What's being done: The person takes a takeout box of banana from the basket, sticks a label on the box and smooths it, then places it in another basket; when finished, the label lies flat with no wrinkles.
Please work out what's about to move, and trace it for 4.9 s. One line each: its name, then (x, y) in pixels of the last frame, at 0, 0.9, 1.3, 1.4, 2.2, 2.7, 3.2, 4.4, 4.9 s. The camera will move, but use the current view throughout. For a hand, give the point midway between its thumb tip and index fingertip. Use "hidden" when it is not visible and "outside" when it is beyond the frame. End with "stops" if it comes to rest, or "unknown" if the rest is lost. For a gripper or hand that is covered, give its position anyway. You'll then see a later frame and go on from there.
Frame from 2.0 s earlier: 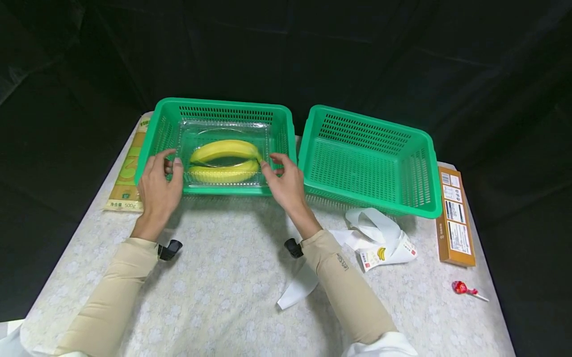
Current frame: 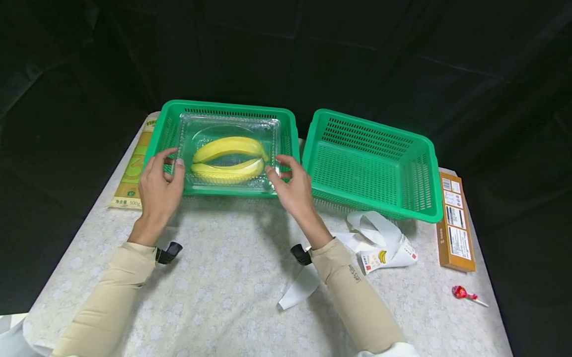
clear plastic takeout box of bananas: (228, 153) (228, 152) (230, 152) (230, 152) (229, 150) (229, 150) (230, 150) (228, 152) (232, 164)
right hand: (282, 162) (283, 161) (286, 160) (286, 160) (288, 160) (286, 162) (288, 161) (287, 164) (290, 176)

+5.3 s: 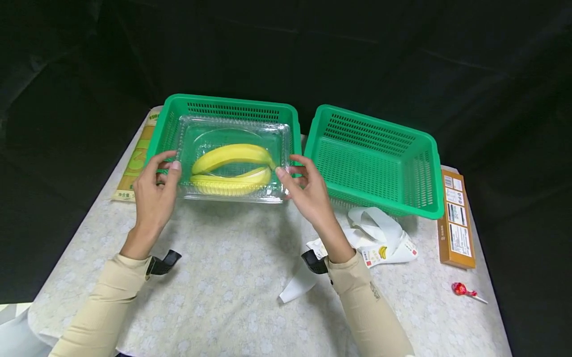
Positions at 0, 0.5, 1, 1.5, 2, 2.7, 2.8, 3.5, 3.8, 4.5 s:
clear plastic takeout box of bananas: (232, 161) (233, 168) (233, 168) (234, 174) (234, 174) (235, 181) (235, 181) (236, 190) (236, 192) (238, 201)
left hand: (193, 158) (192, 161) (193, 162) (193, 166) (194, 166) (195, 165) (195, 166) (196, 170) (197, 174) (198, 178)
right hand: (294, 163) (295, 170) (295, 171) (297, 177) (297, 177) (300, 182) (300, 182) (303, 190) (303, 194) (304, 201)

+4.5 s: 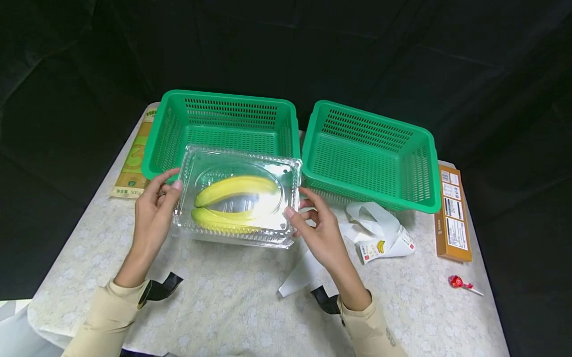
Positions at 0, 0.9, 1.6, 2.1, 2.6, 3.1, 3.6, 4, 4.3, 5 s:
clear plastic takeout box of bananas: (237, 197) (239, 209) (240, 222) (240, 226) (240, 229) (240, 234) (240, 236) (241, 236) (241, 234) (242, 227)
left hand: (196, 176) (198, 186) (204, 197) (205, 203) (206, 207) (208, 212) (209, 213) (209, 214) (209, 211) (211, 204)
right hand: (303, 197) (304, 211) (304, 223) (301, 226) (300, 229) (299, 233) (297, 233) (297, 233) (297, 230) (298, 223)

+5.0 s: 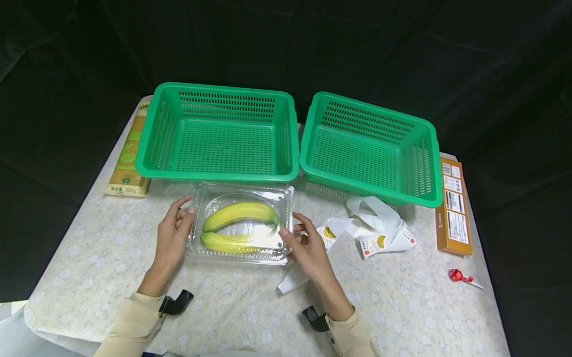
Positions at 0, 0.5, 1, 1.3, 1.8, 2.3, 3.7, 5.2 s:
white banana label sticker: (327, 235) (327, 235) (321, 235) (319, 236) (317, 236) (317, 237) (314, 239) (273, 231)
left hand: (208, 200) (211, 200) (211, 200) (211, 200) (211, 200) (211, 200) (211, 200) (229, 210)
right hand: (297, 219) (305, 218) (335, 223) (333, 225) (332, 228) (332, 230) (325, 230) (283, 221)

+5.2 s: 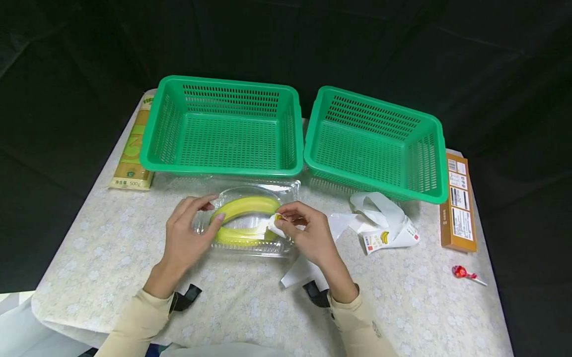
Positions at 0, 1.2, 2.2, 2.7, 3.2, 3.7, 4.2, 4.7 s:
white banana label sticker: (277, 225) (256, 218) (251, 207) stops
left hand: (233, 204) (259, 227) (254, 219) (255, 220) (256, 222) (257, 223) (258, 220) (261, 216)
right hand: (287, 216) (269, 204) (265, 193) stops

